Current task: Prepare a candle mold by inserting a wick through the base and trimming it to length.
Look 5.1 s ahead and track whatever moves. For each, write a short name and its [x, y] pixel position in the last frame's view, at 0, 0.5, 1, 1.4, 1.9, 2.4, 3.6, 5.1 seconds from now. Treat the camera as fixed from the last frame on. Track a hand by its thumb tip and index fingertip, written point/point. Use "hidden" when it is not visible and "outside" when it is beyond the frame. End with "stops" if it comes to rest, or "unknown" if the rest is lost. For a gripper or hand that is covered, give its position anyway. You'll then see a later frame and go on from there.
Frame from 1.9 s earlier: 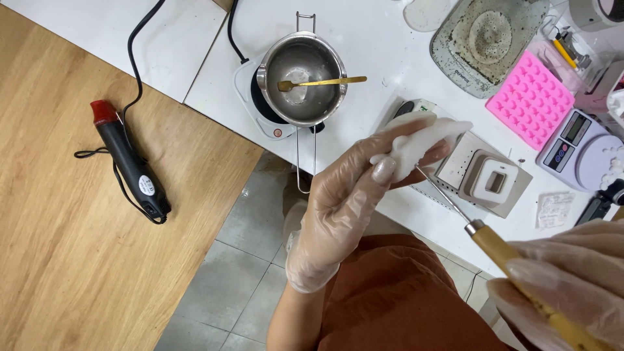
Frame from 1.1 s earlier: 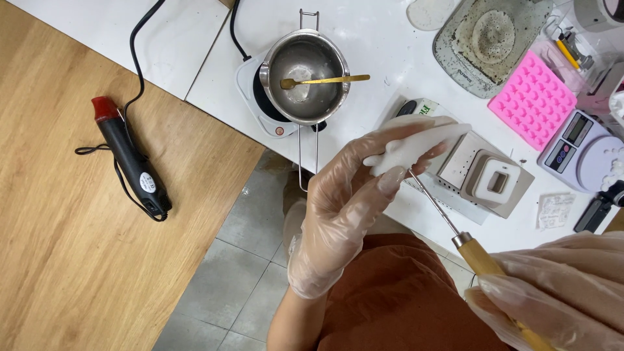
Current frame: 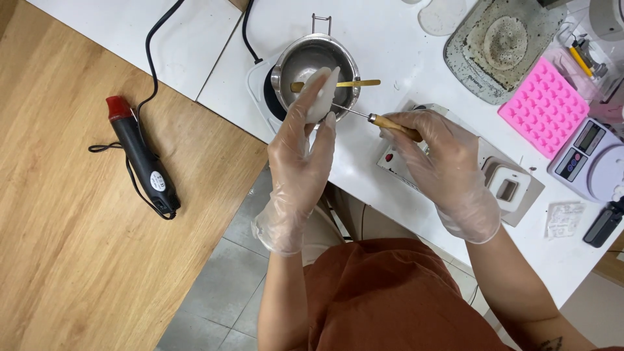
white wax dolphin figure: [323, 96] [327, 83] [328, 75] [322, 59] [323, 63] [321, 59] [324, 60] [327, 60]
wooden-handled awl: [384, 123] [384, 108] [387, 100] [386, 84] [385, 85] stops
left hand: [329, 120]/[319, 76] [333, 105]/[325, 65] [333, 95]/[326, 58] [316, 69]/[323, 47] [313, 72]/[323, 50] [312, 70]/[321, 47] [315, 67]/[323, 45] [317, 67]/[327, 45]
right hand: [386, 131]/[393, 123] [382, 114]/[396, 111] [386, 107]/[396, 100] [384, 92]/[393, 85] [378, 93]/[392, 85] [372, 89]/[387, 86] stops

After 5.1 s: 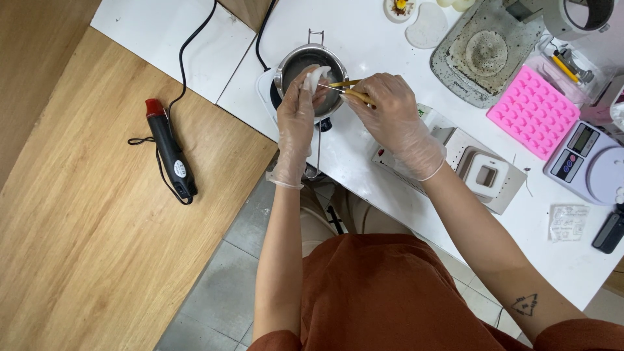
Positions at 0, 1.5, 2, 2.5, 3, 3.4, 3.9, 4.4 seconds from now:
white wax dolphin figure: [314, 79] [334, 83] [341, 77] [339, 76] [333, 76] [330, 76] [330, 83] [323, 78]
wooden-handled awl: [354, 95] [386, 112] [398, 116] [397, 114] [387, 109] [384, 107] [373, 109] [366, 106]
left hand: [306, 85]/[314, 68] [334, 102]/[335, 62] [335, 105]/[336, 65] [336, 100]/[335, 62] [330, 102]/[331, 58] [331, 101]/[331, 57] [313, 81]/[343, 65] [306, 76]/[335, 61]
right hand: [347, 100]/[360, 94] [374, 114]/[389, 105] [385, 124]/[406, 108] [384, 120]/[403, 108] [371, 111]/[394, 105] [369, 111]/[391, 110] [360, 116]/[373, 93] [372, 109]/[387, 110]

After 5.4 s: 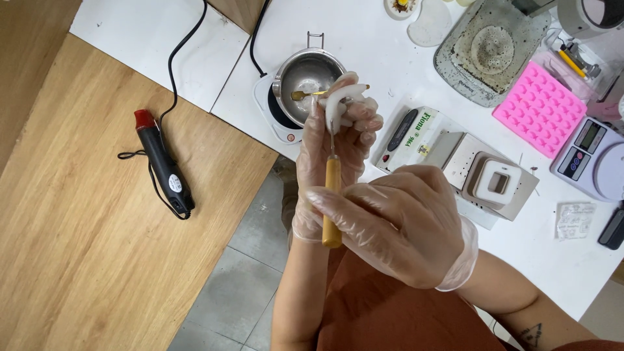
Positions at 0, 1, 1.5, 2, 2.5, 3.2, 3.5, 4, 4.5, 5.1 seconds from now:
white wax dolphin figure: [338, 100] [320, 106] [316, 107] [360, 136] [370, 148] [305, 84] [307, 87] [311, 89] [311, 85] [309, 84]
wooden-handled awl: [333, 174] [393, 137] [385, 140] [408, 141] [414, 152] [353, 117] [350, 117] [351, 114] [349, 109] [347, 106]
left hand: [309, 105]/[352, 84] [297, 116]/[327, 79] [297, 117]/[323, 85] [396, 167]/[331, 104] [398, 188]/[340, 128] [293, 96]/[295, 76] [294, 97]/[299, 79] [298, 100]/[304, 82] [300, 92]/[308, 74] [298, 94]/[305, 77]
right hand: [329, 221]/[321, 187] [395, 151]/[410, 132] [384, 152]/[400, 139] [396, 147]/[416, 139] [392, 166]/[417, 143] [359, 126]/[369, 111] [353, 125]/[366, 119] [349, 119]/[365, 119] [348, 115]/[363, 108] [345, 109]/[361, 109]

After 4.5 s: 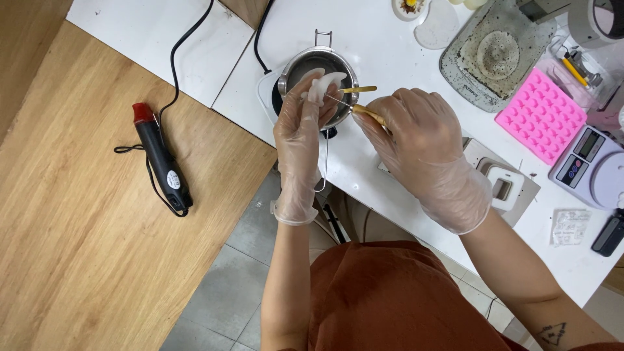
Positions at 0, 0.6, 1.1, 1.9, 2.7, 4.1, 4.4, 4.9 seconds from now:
left hand: [312, 92]/[320, 74] [310, 93]/[317, 77] [309, 93]/[316, 78] [313, 96]/[317, 80] [290, 88]/[316, 75] [318, 98]/[321, 69] stops
right hand: [361, 117]/[378, 111] [359, 111]/[376, 111] [356, 110]/[371, 107] [353, 109]/[371, 112] stops

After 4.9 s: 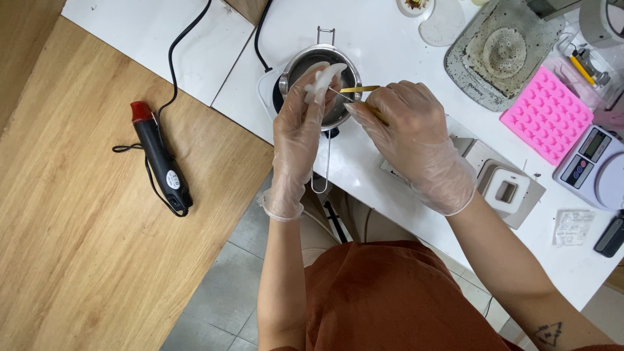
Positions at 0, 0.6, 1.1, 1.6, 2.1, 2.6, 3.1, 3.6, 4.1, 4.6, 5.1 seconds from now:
right hand: [353, 110]/[374, 111] [353, 109]/[374, 113] [349, 110]/[372, 94] [378, 112]/[388, 100] [380, 116]/[384, 103] [377, 117]/[383, 102] [374, 117]/[379, 103] [373, 116]/[379, 104] [371, 115]/[380, 109] stops

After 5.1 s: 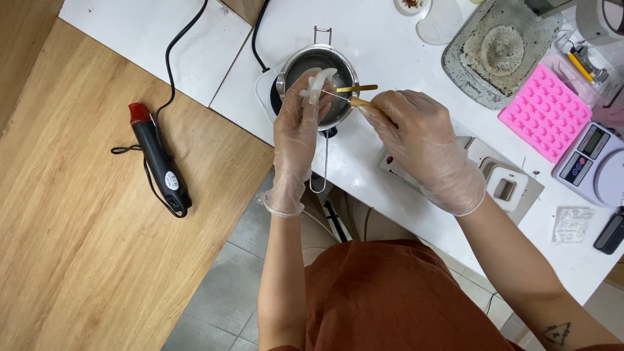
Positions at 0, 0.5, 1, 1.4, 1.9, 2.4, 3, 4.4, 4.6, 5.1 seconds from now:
white wax dolphin figure: [318, 83] [319, 83] [319, 85] [319, 83] [319, 84] [319, 82] [318, 83] [317, 83] [322, 85] [366, 109]
wooden-handled awl: [362, 103] [362, 102] [363, 102] [365, 101] [365, 101] [365, 100] [364, 101] [364, 103] [367, 106] [439, 153]
left hand: [314, 97]/[314, 73] [316, 99]/[318, 75] [315, 100]/[317, 76] [316, 98]/[317, 71] [317, 98]/[318, 71] [316, 98]/[316, 69] [315, 99]/[315, 70] [315, 99]/[315, 70] [320, 101]/[318, 70] [361, 137]/[357, 93]
right hand: [364, 115]/[375, 111] [368, 111]/[374, 100] [365, 111]/[374, 101] [365, 109]/[377, 103] [365, 110]/[378, 108] [365, 110]/[377, 101] [364, 110]/[375, 100] [361, 111]/[375, 107] [364, 115]/[376, 109] [430, 167]/[461, 157]

